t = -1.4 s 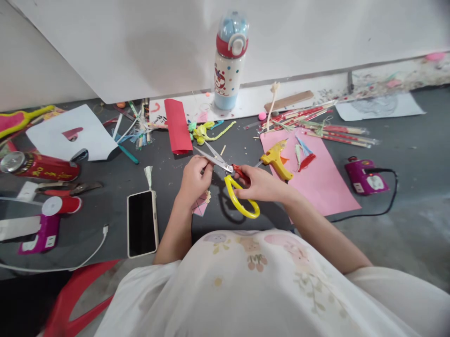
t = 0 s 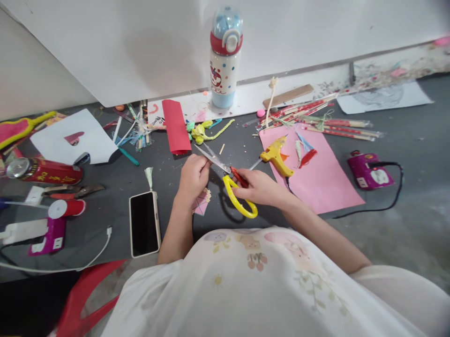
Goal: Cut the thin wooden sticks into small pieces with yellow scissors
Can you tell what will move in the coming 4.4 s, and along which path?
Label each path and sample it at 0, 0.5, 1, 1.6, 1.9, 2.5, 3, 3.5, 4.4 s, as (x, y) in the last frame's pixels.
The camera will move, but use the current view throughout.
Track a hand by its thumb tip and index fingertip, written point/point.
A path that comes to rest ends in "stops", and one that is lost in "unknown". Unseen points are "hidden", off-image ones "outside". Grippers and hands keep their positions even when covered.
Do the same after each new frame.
yellow and red handled scissors: (230, 174) (230, 175) (227, 174) (228, 174) (229, 172) (232, 173) (234, 165) (226, 156) (242, 148)
thin wooden stick: (211, 164) (211, 161) (212, 164) (210, 162) (212, 166) (214, 166) (213, 154) (206, 141) hidden
left hand: (210, 161)/(210, 168) (208, 162)/(209, 166) (211, 163)/(209, 173) (210, 162)/(206, 172) (211, 164)/(210, 174) (212, 164)/(212, 173) (207, 158)/(206, 162) (248, 183)/(230, 155) (237, 171)/(220, 147)
right hand: (233, 189)/(242, 186) (231, 189)/(237, 187) (228, 186)/(234, 185) (229, 186)/(236, 186) (232, 186)/(237, 182) (234, 186)/(241, 184) (233, 176)/(236, 178) (222, 166)/(226, 172) (233, 159)/(240, 167)

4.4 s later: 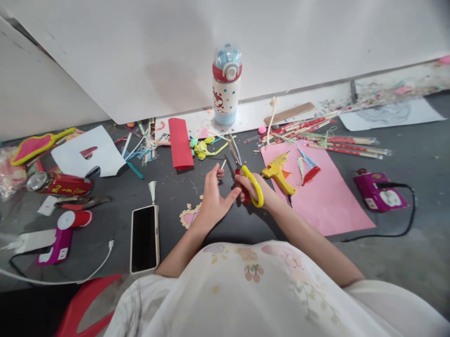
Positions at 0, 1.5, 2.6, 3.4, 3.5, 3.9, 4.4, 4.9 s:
yellow and red handled scissors: (242, 168) (231, 186) stops
thin wooden stick: hidden (203, 171) (207, 177) (208, 175) (208, 175) (212, 178) stops
left hand: (237, 190)/(220, 166) (201, 178)/(202, 175) (207, 178)/(209, 182) (208, 178)/(210, 180) (208, 178)/(210, 179) (212, 181)/(212, 188) stops
right hand: (233, 178)/(240, 186) (224, 206)/(233, 190) (230, 205)/(238, 184) (230, 199)/(239, 190) (230, 201)/(237, 192) (229, 204)/(232, 186) (231, 203)/(236, 188) (229, 200)/(239, 194)

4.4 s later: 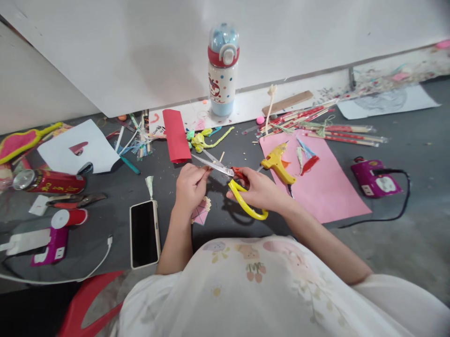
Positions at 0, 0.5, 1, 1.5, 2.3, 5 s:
yellow and red handled scissors: (233, 176) (232, 176) (231, 178) (232, 178) (233, 178) (222, 176)
thin wooden stick: (211, 169) (209, 170) hidden hidden hidden (197, 162)
left hand: (210, 172)/(211, 179) (209, 173)/(209, 179) (207, 171)/(208, 175) (206, 171)/(207, 182) (207, 171)/(208, 180) (244, 202)/(256, 197)
right hand: (231, 194)/(235, 179) (229, 191)/(239, 184) (228, 192)/(240, 187) (229, 193)/(236, 180) (230, 192)/(238, 183) (229, 191)/(226, 193)

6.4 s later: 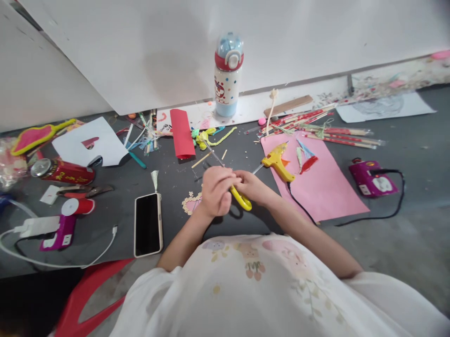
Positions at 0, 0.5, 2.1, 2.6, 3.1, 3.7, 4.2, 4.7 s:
yellow and red handled scissors: (226, 174) (232, 172) (226, 170) (226, 168) (226, 171) (239, 173) stops
thin wooden stick: (202, 160) (209, 161) hidden hidden (203, 158) (215, 162) stops
left hand: (229, 191)/(237, 181) (207, 164)/(208, 162) (250, 199)/(257, 187) (246, 193)/(255, 188) (247, 197)/(252, 183) (215, 167)/(216, 165) (215, 169)/(218, 172) (215, 169)/(217, 173)
right hand: (228, 184)/(229, 184) (237, 184)/(238, 179) unknown

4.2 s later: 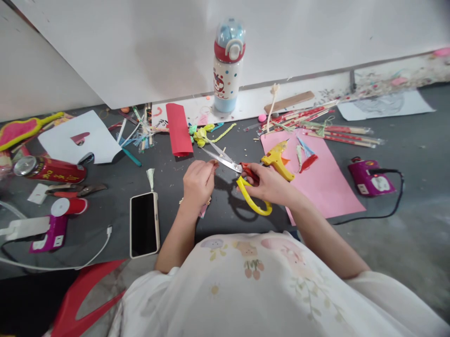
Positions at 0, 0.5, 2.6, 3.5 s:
yellow and red handled scissors: (240, 172) (241, 171) (224, 171) (238, 172)
thin wooden stick: (215, 162) (216, 162) (196, 159) (212, 164)
left hand: (214, 168)/(217, 171) (214, 168)/(216, 172) (235, 196)/(246, 181) (210, 169)/(215, 168)
right hand: (239, 188)/(245, 179) (238, 189)/(247, 181) (225, 183)/(230, 185) (234, 191)/(241, 174)

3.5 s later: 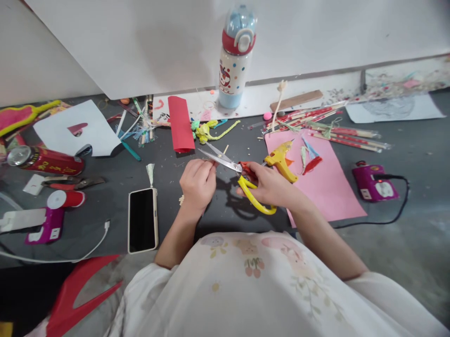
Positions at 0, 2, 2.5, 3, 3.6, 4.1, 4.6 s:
yellow and red handled scissors: (240, 171) (227, 170) (227, 171) (231, 171) (243, 170) (244, 172) (246, 173)
thin wooden stick: (214, 162) (201, 155) (200, 156) (201, 159) (215, 163) hidden hidden
left hand: (213, 167)/(217, 167) (251, 197)/(266, 185) (253, 198)/(263, 187) (239, 207)/(249, 191) (214, 166)/(217, 164) (215, 166)/(217, 177) (219, 167)/(220, 178)
right hand: (236, 191)/(244, 174) (223, 178)/(224, 181) (225, 172)/(226, 179) (230, 182)/(233, 182) (241, 183)/(251, 177) (241, 186)/(249, 172) (244, 187)/(255, 181)

